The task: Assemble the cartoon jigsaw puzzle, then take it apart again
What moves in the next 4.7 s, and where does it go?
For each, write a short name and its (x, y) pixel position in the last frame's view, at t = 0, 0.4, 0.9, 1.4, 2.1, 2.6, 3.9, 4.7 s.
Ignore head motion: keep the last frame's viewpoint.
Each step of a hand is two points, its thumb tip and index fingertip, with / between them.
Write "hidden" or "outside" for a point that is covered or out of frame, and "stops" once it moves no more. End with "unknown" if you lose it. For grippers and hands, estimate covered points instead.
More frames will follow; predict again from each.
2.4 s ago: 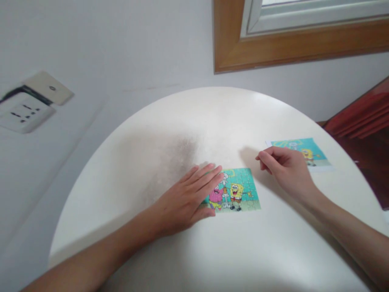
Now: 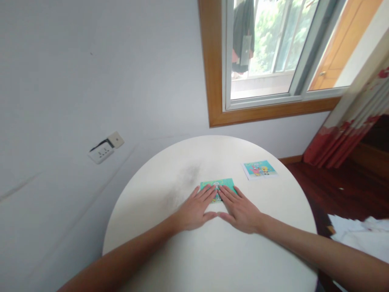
cartoon jigsaw puzzle: (218, 190) (218, 190) (219, 190) (232, 190) (269, 179) (272, 178) (272, 178) (261, 178)
cartoon reference picture card: (260, 170) (260, 170) (259, 169) (257, 168) (258, 160) stops
left hand: (216, 215)/(218, 192) (202, 207)/(200, 185) (206, 202)/(207, 183) (218, 202)/(219, 183) (261, 190)/(255, 174) (222, 181)/(219, 168) unknown
right hand: (221, 215)/(218, 191) (240, 205)/(239, 185) (267, 170)/(272, 165) (262, 169)/(271, 162) (265, 156)/(270, 154) (231, 174)/(230, 163) (241, 171)/(241, 163) (262, 169)/(264, 161)

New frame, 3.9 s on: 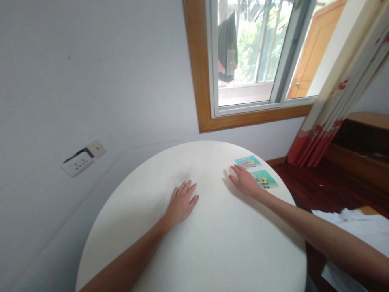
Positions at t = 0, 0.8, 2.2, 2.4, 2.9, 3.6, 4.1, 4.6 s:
cartoon jigsaw puzzle: (261, 180) (250, 180) (186, 210) (184, 209) (183, 210) (187, 208) (185, 208) (184, 206)
cartoon reference picture card: (247, 163) (247, 163) (184, 179) stops
right hand: (231, 175)/(231, 167) (251, 172)/(253, 164) (189, 177)/(184, 171) (193, 173)/(190, 171) (189, 209)/(191, 195) (196, 195)/(191, 198) (190, 202)/(188, 195) (190, 205)/(191, 199)

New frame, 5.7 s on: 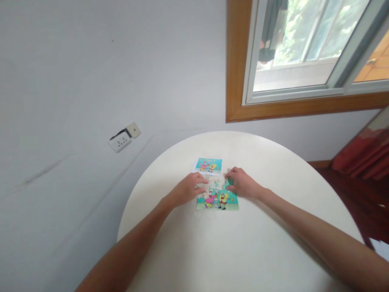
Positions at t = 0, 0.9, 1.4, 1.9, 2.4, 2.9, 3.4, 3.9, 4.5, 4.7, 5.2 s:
left hand: (205, 189)/(209, 183) (214, 184)/(215, 175) (208, 177)/(212, 175) (204, 181)/(207, 173) (206, 183)/(209, 182) (218, 192)/(218, 189) (209, 185)/(211, 178) (214, 212)/(214, 192) (215, 213)/(218, 191) (216, 213)/(219, 192) (209, 204)/(213, 193)
right hand: (228, 186)/(226, 179) (220, 179)/(221, 176) (223, 177)/(220, 177) (223, 178)/(221, 175) (223, 208)/(224, 188) (222, 194)/(224, 191) (226, 192)/(227, 184) (226, 214)/(225, 193) (223, 184)/(223, 188) (222, 179)/(223, 184) (224, 186)/(221, 182)

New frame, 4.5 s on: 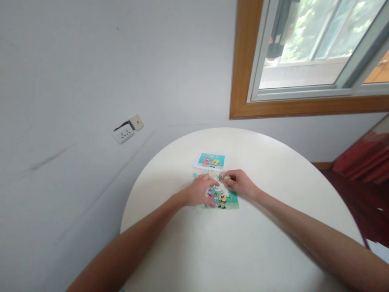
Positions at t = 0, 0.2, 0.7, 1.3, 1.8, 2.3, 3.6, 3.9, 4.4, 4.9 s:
left hand: (216, 207)/(219, 187) (217, 207)/(220, 187) (210, 198)/(214, 188) (209, 200)/(212, 192) (213, 189)/(215, 192) (217, 184)/(220, 183) (214, 181)/(216, 180) (217, 198)/(221, 192) (219, 192)/(219, 192) (218, 203)/(221, 190)
right hand: (225, 180)/(224, 184) (224, 175)/(224, 180) (226, 181)/(223, 178) (227, 216)/(226, 201) (226, 193)/(221, 193) (218, 187)/(216, 187) (221, 176)/(218, 175) (227, 177)/(221, 178) (222, 191)/(223, 193) (228, 186)/(225, 186)

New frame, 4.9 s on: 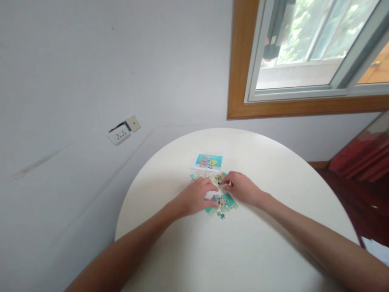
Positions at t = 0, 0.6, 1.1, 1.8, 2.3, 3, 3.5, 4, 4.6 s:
cartoon jigsaw puzzle: (219, 197) (217, 198) (216, 198) (216, 197) (218, 196) (217, 195) (215, 193) (214, 191) (213, 189)
left hand: (216, 204)/(219, 191) (214, 203)/(212, 197) (207, 191)/(212, 191) (213, 198)/(216, 196) (213, 190)/(214, 190) (215, 214)/(219, 198) (207, 219)/(212, 204) (207, 205)/(208, 204) (208, 186)/(209, 184)
right hand: (225, 186)/(222, 186) (223, 201)/(225, 199) (222, 186)/(219, 185) (221, 198)/(220, 196) (231, 189)/(227, 188) (226, 193)/(226, 196) (238, 208)/(230, 196) (234, 201)/(234, 199) (224, 179)/(221, 181)

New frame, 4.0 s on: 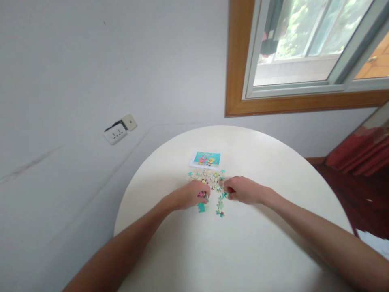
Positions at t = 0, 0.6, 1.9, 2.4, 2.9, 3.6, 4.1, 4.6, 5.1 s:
cartoon jigsaw puzzle: (212, 189) (212, 186) (207, 183) (208, 183) (208, 183) (206, 179) (203, 179) (201, 180) (195, 174)
left hand: (205, 203)/(206, 202) (206, 183)/(207, 181) (197, 215)/(202, 208) (198, 209)/(204, 208) (197, 210)/(201, 210) (197, 168)/(203, 168) (192, 161)/(197, 160) (233, 214)/(237, 192) (205, 189)/(210, 179)
right hand: (232, 198)/(232, 196) (222, 177)/(219, 178) (220, 203)/(222, 201) (225, 200)/(223, 200) (221, 183)/(218, 186) (211, 193)/(209, 196) (207, 191)/(210, 174) (231, 167)/(226, 158) (230, 163)/(226, 157)

